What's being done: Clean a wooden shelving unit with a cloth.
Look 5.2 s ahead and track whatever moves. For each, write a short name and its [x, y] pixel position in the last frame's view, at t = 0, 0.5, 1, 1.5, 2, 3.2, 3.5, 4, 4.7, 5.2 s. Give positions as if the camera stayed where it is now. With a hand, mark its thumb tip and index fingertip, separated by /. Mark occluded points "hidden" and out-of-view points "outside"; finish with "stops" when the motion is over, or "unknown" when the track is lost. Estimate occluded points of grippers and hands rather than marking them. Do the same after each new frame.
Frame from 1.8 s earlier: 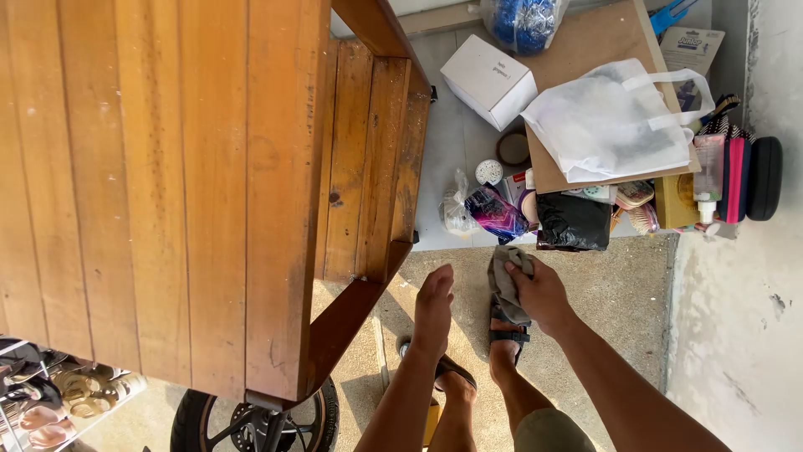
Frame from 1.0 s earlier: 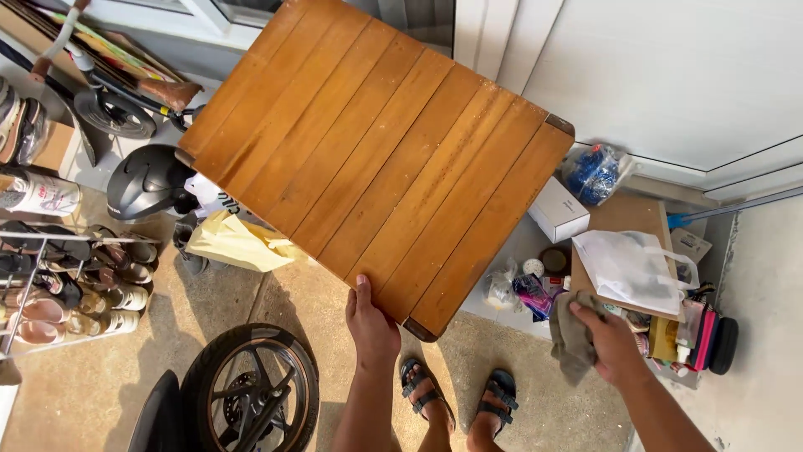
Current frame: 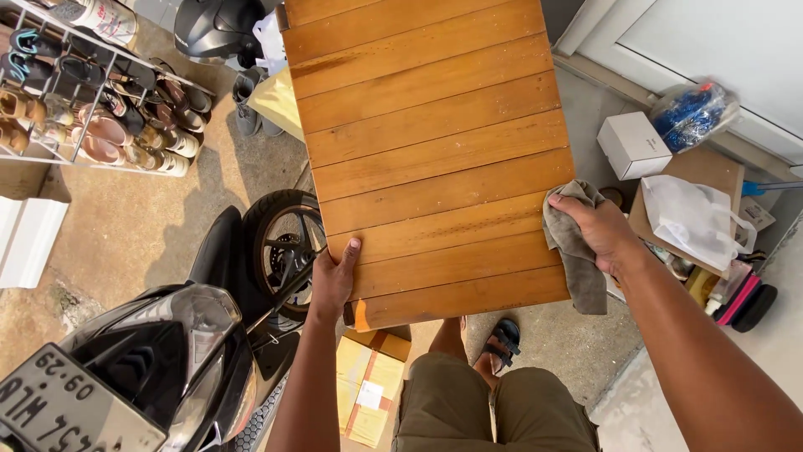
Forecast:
wooden shelving unit: [429, 151] [447, 274] [480, 434] outside outside outside stops
grey cleaning cloth: [573, 241] [601, 367] outside outside outside outside outside outside outside outside
left hand: [356, 241]/[358, 247] [384, 388]/[382, 374] outside outside outside outside outside outside outside outside
right hand: [555, 197]/[552, 202] [577, 333]/[579, 331] outside outside outside outside outside outside outside outside

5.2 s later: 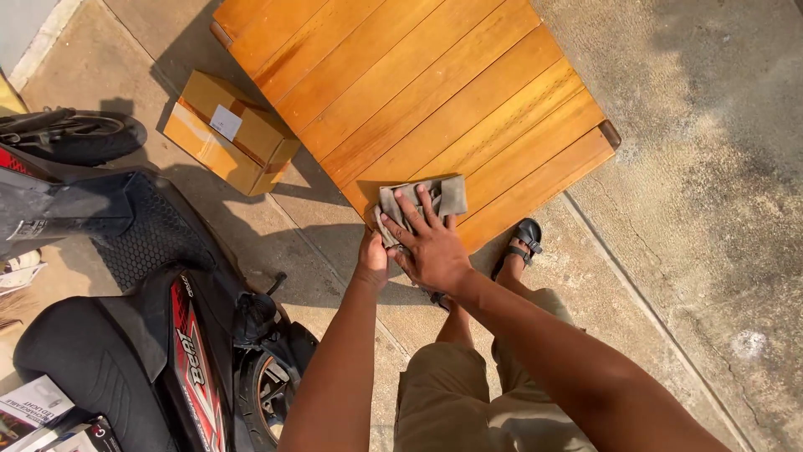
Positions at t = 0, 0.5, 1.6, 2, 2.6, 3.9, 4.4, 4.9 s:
grey cleaning cloth: [419, 208] [737, 23] [450, 90] [460, 103] [313, 18] outside outside outside
left hand: [376, 216]/[392, 209] [390, 211]/[374, 206] [434, 214]/[378, 226] [438, 219]/[377, 225] [437, 224]/[379, 232] [429, 217]/[372, 226] [445, 135]/[391, 120] [445, 135]/[390, 120]
right hand: [392, 254]/[385, 217] [751, 17]/[733, 24] [461, 125]/[435, 114] [441, 141]/[434, 117] [320, 46]/[291, 30] outside outside outside

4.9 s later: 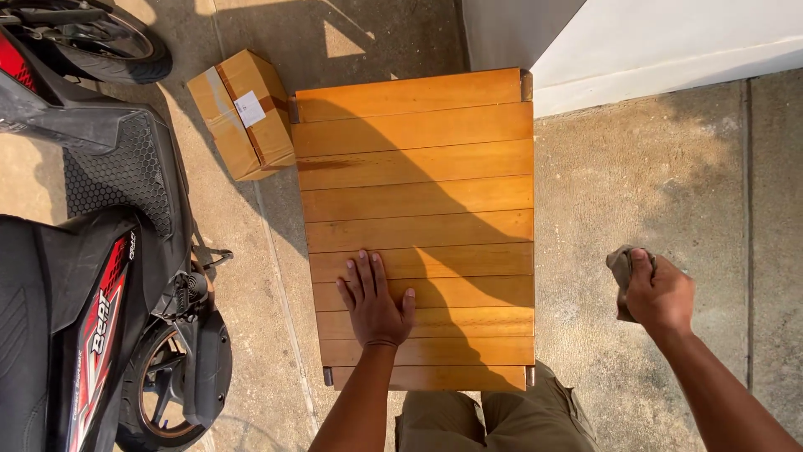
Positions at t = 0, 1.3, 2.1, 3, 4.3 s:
grey cleaning cloth: [627, 276] [339, 167] [368, 145] [373, 116] [493, 195]
left hand: [409, 289]/[372, 254] [356, 285]/[334, 252] stops
right hand: [629, 255]/[623, 271] [282, 223]/[282, 169] [330, 172]/[332, 139] [350, 151]/[350, 112] [482, 194]/[510, 162]

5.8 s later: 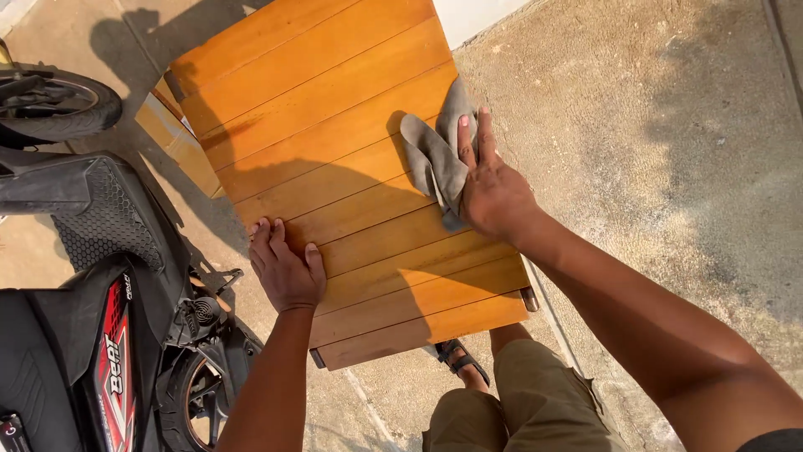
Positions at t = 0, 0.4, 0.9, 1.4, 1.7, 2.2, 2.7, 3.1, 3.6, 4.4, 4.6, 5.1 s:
grey cleaning cloth: [442, 157] [570, 334] [416, 388] [329, 319] [437, 265] [412, 247] [299, 250] [455, 255] [380, 386] [363, 389] [411, 392] [444, 323]
left hand: [310, 246]/[278, 223] [311, 244]/[277, 222] [411, 412]/[427, 380] [373, 319]/[333, 298] [511, 297]/[487, 255] [426, 281]/[400, 251] [338, 256]/[296, 247] [485, 297]/[474, 259] [365, 402]/[377, 374] [364, 401]/[350, 382] [411, 396]/[408, 373] [359, 354]/[323, 347]
right hand: [471, 188]/[466, 138] [588, 335]/[593, 336] outside/[427, 450] [506, 291]/[520, 252] [547, 271]/[550, 238] [523, 281]/[532, 247] [488, 243]/[508, 200] [482, 242]/[497, 209] [475, 242]/[499, 223] [495, 315]/[501, 284] [441, 404]/[436, 344] [442, 323]/[439, 309]

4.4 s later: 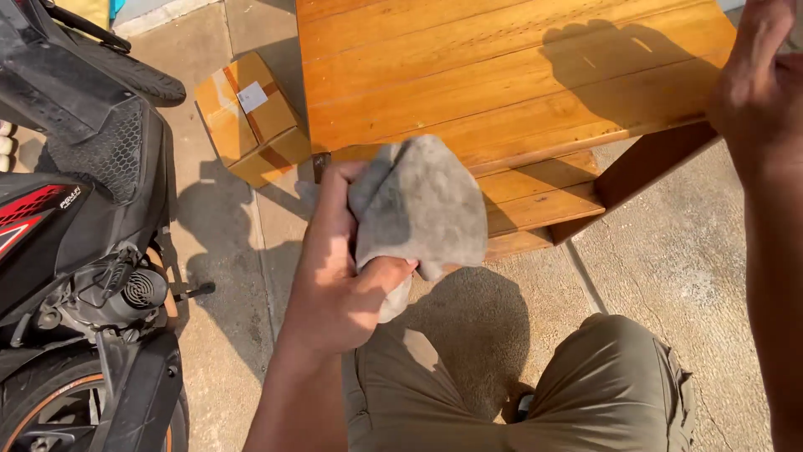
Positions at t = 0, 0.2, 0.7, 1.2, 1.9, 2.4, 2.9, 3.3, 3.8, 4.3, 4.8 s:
grey cleaning cloth: [414, 211] [508, 303] [550, 246] [440, 221] [440, 210] [579, 195] [527, 197] [449, 181] [540, 172] [484, 200] [501, 202]
left hand: [406, 257]/[393, 175] [506, 313]/[510, 237] [421, 138]/[361, 71] [433, 146]/[380, 84] [433, 142]/[385, 88] [427, 150]/[383, 96] [422, 152]/[374, 93] [430, 149]/[379, 90] [432, 150]/[372, 91] [432, 149]/[375, 93] [435, 146]/[380, 86]
right hand: [752, 12]/[729, 10] [594, 320]/[559, 215] [551, 229]/[544, 208] [398, 238]/[389, 198] [390, 234]/[384, 197] [543, 205]/[549, 177] [492, 183]/[502, 145] [405, 203]/[402, 180] [497, 140]/[502, 118] [459, 170]/[458, 172] [561, 212]/[534, 188]

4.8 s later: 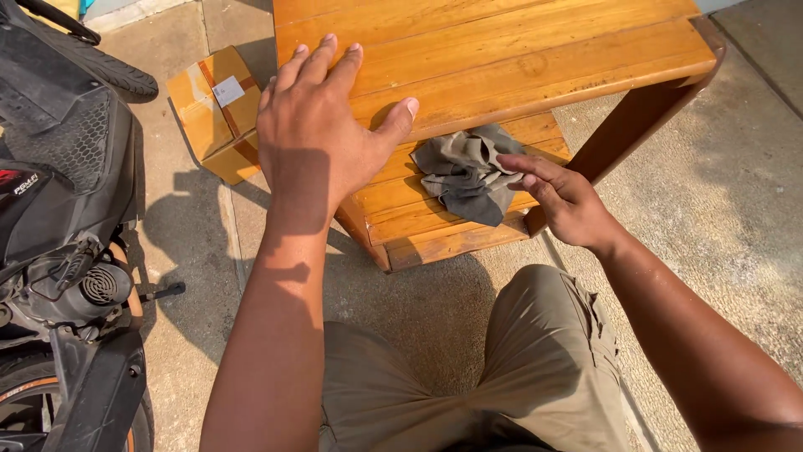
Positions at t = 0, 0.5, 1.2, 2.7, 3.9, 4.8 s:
grey cleaning cloth: [469, 173] [469, 173] [469, 173] [508, 112] [457, 175] [536, 146]
left hand: [406, 108]/[350, 47] [405, 108]/[351, 48] [405, 99]/[348, 46] [369, 146]/[315, 77] [341, 112]/[278, 46] [347, 108]/[300, 66]
right hand: [531, 184]/[505, 162] [566, 231]/[554, 238] [643, 138]/[620, 120] [479, 116]/[483, 106] [457, 190]/[448, 169] [527, 155]/[527, 148]

